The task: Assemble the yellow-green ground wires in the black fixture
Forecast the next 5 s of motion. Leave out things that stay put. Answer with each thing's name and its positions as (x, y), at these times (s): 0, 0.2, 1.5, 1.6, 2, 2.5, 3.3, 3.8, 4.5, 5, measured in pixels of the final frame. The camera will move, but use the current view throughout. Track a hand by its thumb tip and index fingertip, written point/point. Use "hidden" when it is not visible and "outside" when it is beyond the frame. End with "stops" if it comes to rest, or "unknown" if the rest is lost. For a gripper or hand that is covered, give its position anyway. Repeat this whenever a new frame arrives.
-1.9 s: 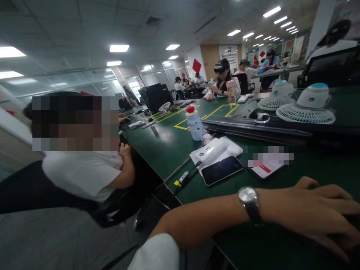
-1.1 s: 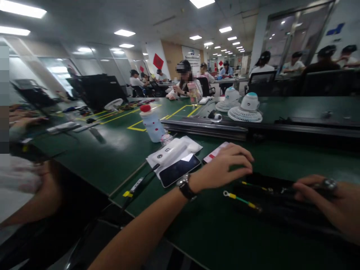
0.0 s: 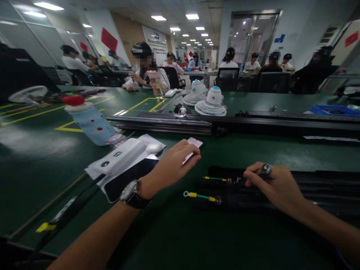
silver metal screwdriver: (260, 172) (260, 171) (263, 174) (266, 173) (276, 179) (273, 177) (240, 187) (242, 199) (238, 201) (244, 190)
yellow-green ground wire with ring terminals: (215, 178) (215, 178) (225, 179) (223, 179) (215, 179) (224, 179) hidden hidden hidden hidden
left hand: (199, 158)/(199, 158) (218, 187)/(220, 180) (222, 199)/(226, 193) (225, 187)/(227, 187) (229, 172)/(233, 176) (229, 177)/(233, 177) (230, 183)/(234, 182) (230, 184)/(234, 184) (233, 185)/(234, 186) (231, 184)/(235, 187)
right hand: (247, 174)/(247, 180) (245, 173)/(244, 177) (246, 173)/(246, 175) (249, 172)/(249, 176) (258, 180)/(260, 185) (256, 178)/(258, 183) (225, 194)/(226, 198) (223, 203)/(226, 203) (220, 206)/(224, 206) (230, 198)/(227, 200)

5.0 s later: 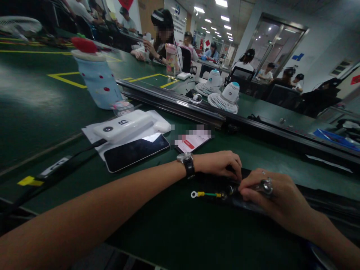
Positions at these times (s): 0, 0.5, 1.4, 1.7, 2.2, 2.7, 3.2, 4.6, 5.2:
silver metal screwdriver: (261, 188) (252, 196) (261, 193) (258, 195) (255, 195) (260, 194) (260, 193) (259, 192) (254, 197)
left hand: (238, 180)/(241, 184) (238, 181)/(241, 184) (237, 179)/(252, 173) (237, 181)/(252, 168) (237, 181)/(248, 173) (236, 179)/(249, 174) (236, 180)/(249, 173) (236, 181)/(248, 173) (238, 183)/(246, 171)
right hand: (244, 193)/(240, 195) (236, 201)/(235, 201) (240, 193)/(241, 199) (240, 193)/(240, 197) (238, 195)/(239, 198) (242, 193)/(243, 197) (241, 192)/(242, 197) (242, 192)/(242, 198) (239, 195)/(239, 201)

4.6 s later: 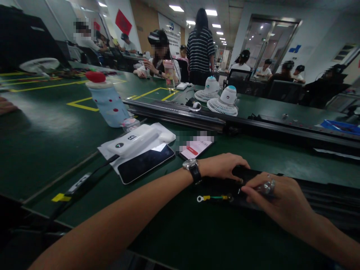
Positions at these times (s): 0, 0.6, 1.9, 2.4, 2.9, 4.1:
silver metal screwdriver: (262, 190) (258, 196) hidden hidden hidden (266, 195)
left hand: (241, 182)/(252, 172) (244, 183)/(251, 171) (248, 191)/(251, 178) (243, 188)/(252, 177) (242, 187)/(253, 175) (241, 186)/(244, 186)

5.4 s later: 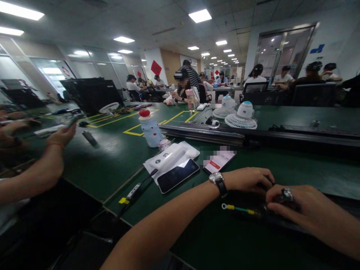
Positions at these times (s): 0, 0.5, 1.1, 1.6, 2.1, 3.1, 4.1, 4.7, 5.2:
silver metal screwdriver: (282, 197) (287, 194) (288, 200) (287, 200) (289, 201) (287, 207) (291, 198) (293, 201) (287, 209)
left hand: (265, 197)/(272, 200) (268, 193)/(272, 196) (268, 194)/(271, 195) (268, 192)/(274, 192) (269, 192)/(273, 191) (269, 195)/(271, 194) (269, 192)/(271, 193) (269, 191)/(272, 194) (270, 197)/(272, 199)
right hand: (271, 203)/(268, 208) (272, 200)/(269, 206) (275, 201)/(268, 207) (274, 200)/(269, 206) (273, 202)/(269, 206) (273, 208)/(268, 211) (275, 199)/(271, 205) (277, 201)/(271, 207) (274, 216)/(269, 216)

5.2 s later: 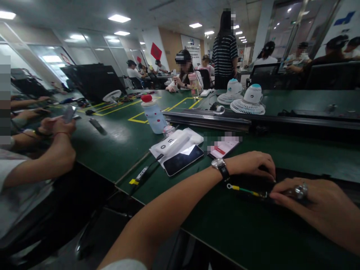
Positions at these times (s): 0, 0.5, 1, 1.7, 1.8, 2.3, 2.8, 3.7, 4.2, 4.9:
silver metal screwdriver: (294, 193) (303, 183) (297, 185) (296, 187) (299, 183) (302, 184) (298, 187) (299, 180) (299, 186) (299, 187)
yellow-green ground wire with ring terminals: hidden hidden hidden hidden hidden hidden hidden (263, 168) (261, 168) (270, 173)
left hand: (276, 182)/(277, 184) (276, 175)/(277, 177) (274, 177)/(278, 176) (274, 179)/(277, 180) (274, 177)/(276, 179) (275, 178)/(278, 177) (275, 179)/(277, 178) (253, 161)/(257, 160) (258, 154)/(267, 155) (274, 164)/(293, 171)
right hand: (280, 199)/(274, 198) (282, 185)/(279, 190) (280, 186)/(276, 189) (282, 188)/(276, 193) (284, 185)/(278, 190) (283, 185)/(278, 189) (280, 187)/(276, 191) (280, 183)/(278, 189) (280, 187)/(275, 191) (283, 187)/(280, 190)

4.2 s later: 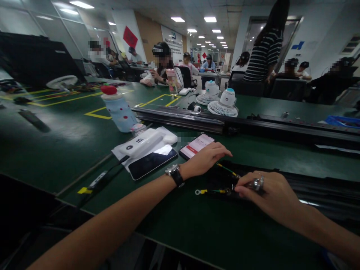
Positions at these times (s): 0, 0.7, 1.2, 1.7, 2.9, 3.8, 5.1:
silver metal screwdriver: (254, 184) (254, 185) (255, 188) (256, 190) (256, 183) (253, 193) (263, 190)
yellow-green ground wire with ring terminals: (227, 170) (234, 173) hidden hidden hidden hidden hidden
left hand: (225, 156)/(233, 157) (238, 165)/(252, 170) (235, 172)/(247, 179) (237, 179)/(242, 182) (240, 177)/(244, 177) stops
right hand: (240, 187)/(236, 191) (242, 187)/(240, 190) (241, 190)/(240, 193) (241, 191)/(239, 195) (242, 183)/(240, 188) (242, 191)/(240, 196) (245, 190)/(245, 192)

